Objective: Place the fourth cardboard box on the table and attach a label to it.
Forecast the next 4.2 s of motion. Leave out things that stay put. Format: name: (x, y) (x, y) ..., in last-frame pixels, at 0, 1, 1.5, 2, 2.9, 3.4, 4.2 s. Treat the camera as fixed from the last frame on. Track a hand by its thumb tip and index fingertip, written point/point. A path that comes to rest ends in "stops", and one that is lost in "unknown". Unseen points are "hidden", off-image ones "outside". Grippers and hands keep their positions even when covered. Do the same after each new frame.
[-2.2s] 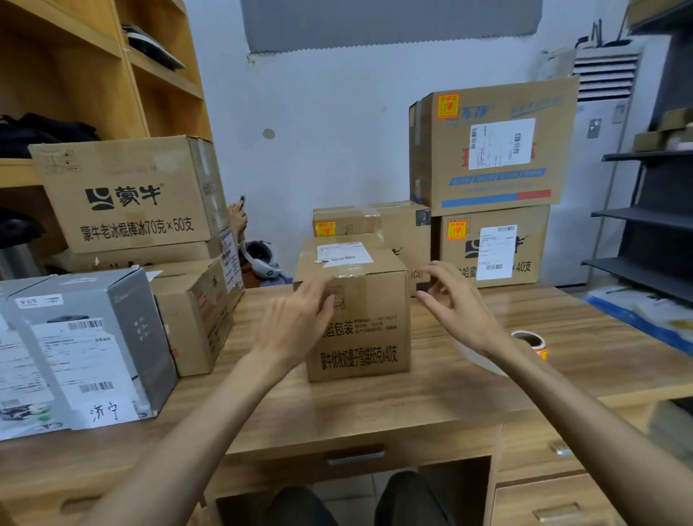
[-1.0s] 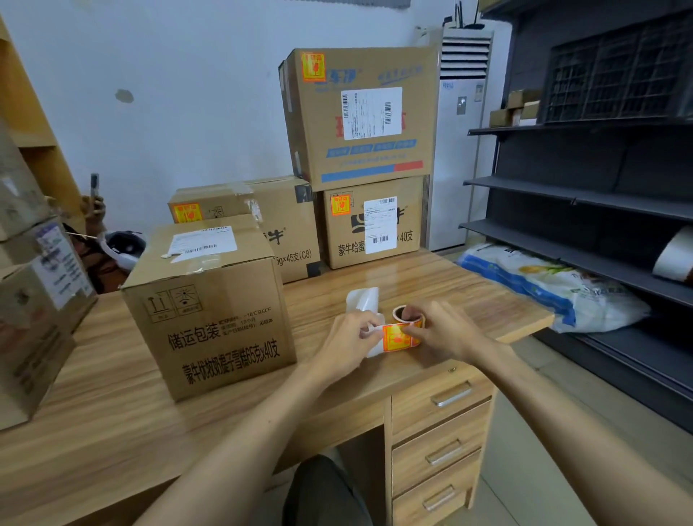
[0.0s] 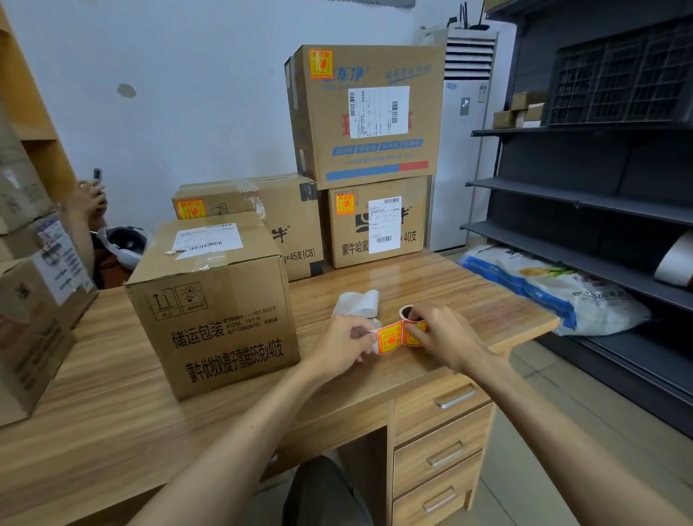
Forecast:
orange fragile sticker: (390, 336) (384, 346) (384, 346) (387, 337) (430, 320) (343, 302) (162, 316)
left hand: (374, 334)/(382, 339) (378, 337)/(390, 338) (380, 339)/(390, 339) (371, 329)/(377, 328) (374, 316)/(374, 308) (339, 282)/(339, 288) (142, 316)/(142, 322)
right hand: (404, 325)/(411, 323) (385, 335)/(395, 341) (386, 336)/(393, 342) (399, 338)/(400, 342) (446, 325)/(446, 329) (348, 308)/(358, 314) (188, 313)/(193, 318)

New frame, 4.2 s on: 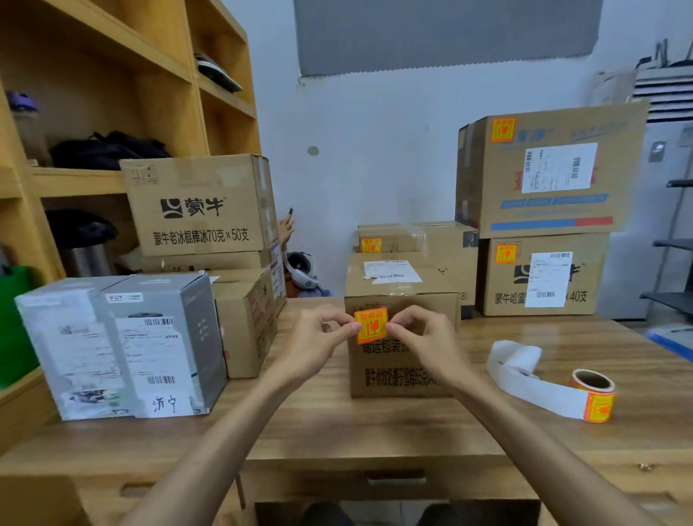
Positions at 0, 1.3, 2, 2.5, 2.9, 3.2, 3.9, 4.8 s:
small Mengniu cardboard box (65g x 40): (401, 325) (401, 325) (401, 325) (401, 325) (401, 325) (401, 325) (388, 326) (378, 330)
orange fragile sticker: (371, 324) (367, 313) (367, 313) (367, 313) (365, 313) (365, 313) (350, 313) (350, 313)
left hand: (360, 321)/(357, 326) (356, 304)/(350, 309) (361, 296)/(357, 290) (359, 300)/(356, 293) (361, 320)/(353, 293) (359, 315)/(351, 298) (333, 306)/(340, 293) (367, 330)/(345, 295)
right hand: (387, 326)/(390, 330) (381, 308)/(384, 314) (376, 303)/(391, 291) (379, 303)/(391, 293) (376, 323)/(391, 293) (375, 320)/(392, 295) (413, 312)/(413, 283) (441, 267)/(458, 266)

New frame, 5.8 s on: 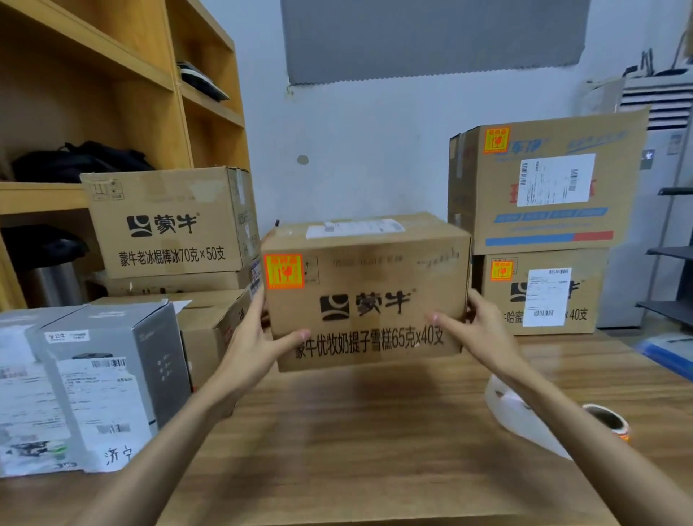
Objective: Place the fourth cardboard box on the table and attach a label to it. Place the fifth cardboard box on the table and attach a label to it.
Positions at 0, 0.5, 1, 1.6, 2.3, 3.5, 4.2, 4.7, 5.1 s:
small Mengniu cardboard box (65g x 40): (366, 293) (391, 191) (397, 198) (406, 205) stops
Mengniu cardboard box (70g x 50): (171, 222) (171, 222) (171, 222) (171, 222) (171, 222) (218, 199) (375, 319) (387, 351) (384, 352)
left hand: (311, 330)/(281, 273) (350, 207)/(321, 169) (358, 213)/(340, 184) (361, 218)/(338, 192) (128, 208)/(113, 188) (151, 193)/(126, 177) (304, 315)/(283, 279) (326, 362)/(306, 322) (445, 385)/(438, 363)
right hand: (429, 318)/(439, 293) (440, 203)/(459, 191) (437, 205)/(456, 198) (447, 210)/(468, 200) (250, 230)/(264, 230) (269, 193)/(291, 185) (450, 316)/(458, 291) (451, 363)/(462, 334) (554, 388)/(563, 391)

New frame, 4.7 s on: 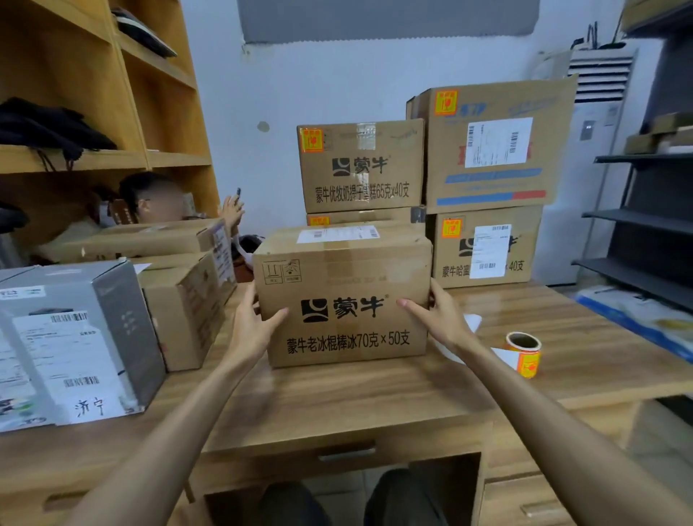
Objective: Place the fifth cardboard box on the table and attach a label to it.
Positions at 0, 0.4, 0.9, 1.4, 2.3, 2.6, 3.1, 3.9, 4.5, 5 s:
roll of orange labels with white backing strip: (522, 355) (522, 355) (524, 352) (539, 353) (540, 349) (536, 348) (535, 349) (536, 349) (531, 354) (531, 354)
orange fragile sticker: (528, 364) (528, 364) (529, 362) (509, 359) (507, 366) (508, 366) (511, 359) (553, 366) (458, 329) (372, 326)
left hand: (289, 308)/(268, 274) (393, 318)/(388, 301) (514, 359)/(507, 351) (490, 349)/(492, 358) (496, 355)/(505, 360) (498, 358)/(514, 360) (496, 352)/(505, 353) (486, 344)/(492, 340) (450, 324)/(449, 332) (359, 324)/(363, 328)
right hand: (401, 303)/(412, 280) (484, 317)/(491, 320) (535, 364)/(526, 350) (529, 354)/(535, 358) (503, 361)/(517, 366) (509, 361)/(514, 366) (523, 359)/(520, 363) (570, 369)/(568, 373) (459, 345)/(463, 349) (391, 324)/(397, 326)

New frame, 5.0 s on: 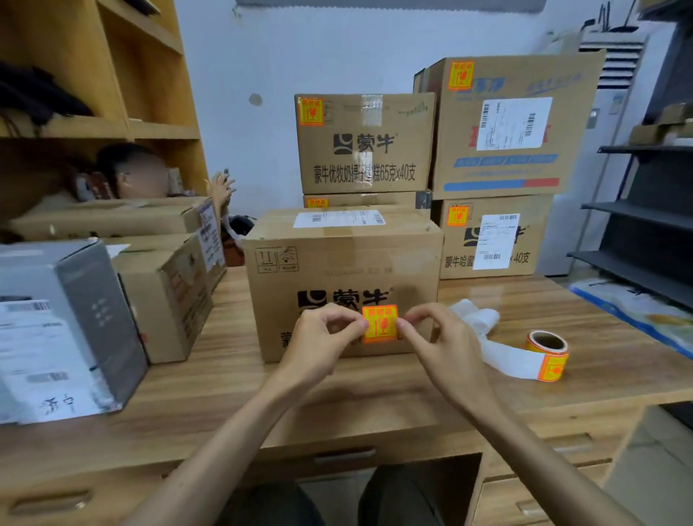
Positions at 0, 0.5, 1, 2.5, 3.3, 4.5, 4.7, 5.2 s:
Mengniu cardboard box (70g x 50): (344, 284) (344, 284) (344, 284) (375, 284) (376, 285) (378, 287) (381, 286) (363, 301)
orange fragile sticker: (379, 323) (293, 285) (280, 269) (305, 277) (304, 277) (321, 283) stops
left hand: (363, 320)/(367, 325) (276, 286)/(277, 287) (266, 267)/(267, 268) (291, 277)/(290, 283) (297, 264)/(288, 238) (278, 263)/(300, 246) (253, 227)/(267, 204) (269, 252)/(283, 227)
right hand: (399, 321)/(405, 323) (309, 284)/(311, 286) (291, 269)/(297, 273) (318, 277)/(328, 279) (314, 260)/(336, 241) (294, 286)/(333, 247) (288, 277)/(339, 253) (333, 296)/(358, 267)

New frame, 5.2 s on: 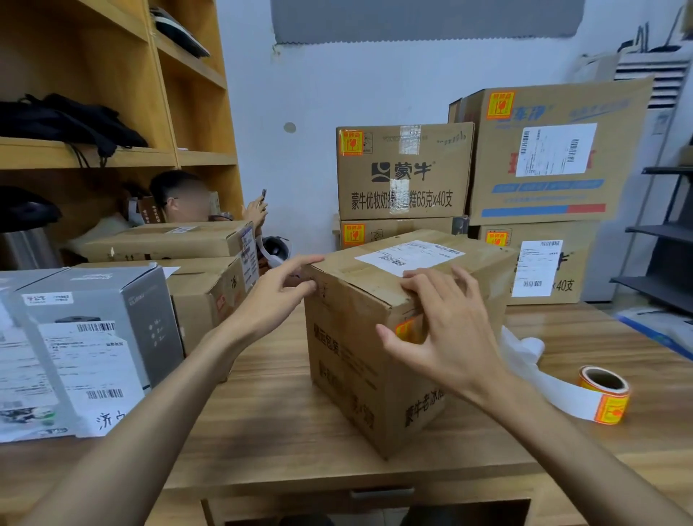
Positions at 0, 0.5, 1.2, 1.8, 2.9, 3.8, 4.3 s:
Mengniu cardboard box (70g x 50): (406, 331) (400, 337) (422, 325) stops
roll of orange labels with white backing strip: (602, 394) (602, 394) (602, 394) (611, 395) (622, 395) stops
orange fragile sticker: (611, 409) (611, 409) (611, 409) (617, 409) (588, 406) stops
left hand: (312, 279)/(327, 254) (332, 306)/(343, 273) (393, 296)/(402, 275) (590, 396)/(594, 377) (564, 391)/(572, 397) (570, 400)/(594, 407) (572, 398)/(593, 404)
right hand: (380, 327)/(404, 297) (465, 314)/(456, 273) (523, 309)/(520, 288) (624, 401)/(611, 384) (600, 400)/(614, 391) (583, 404)/(598, 412) (589, 400)/(597, 410)

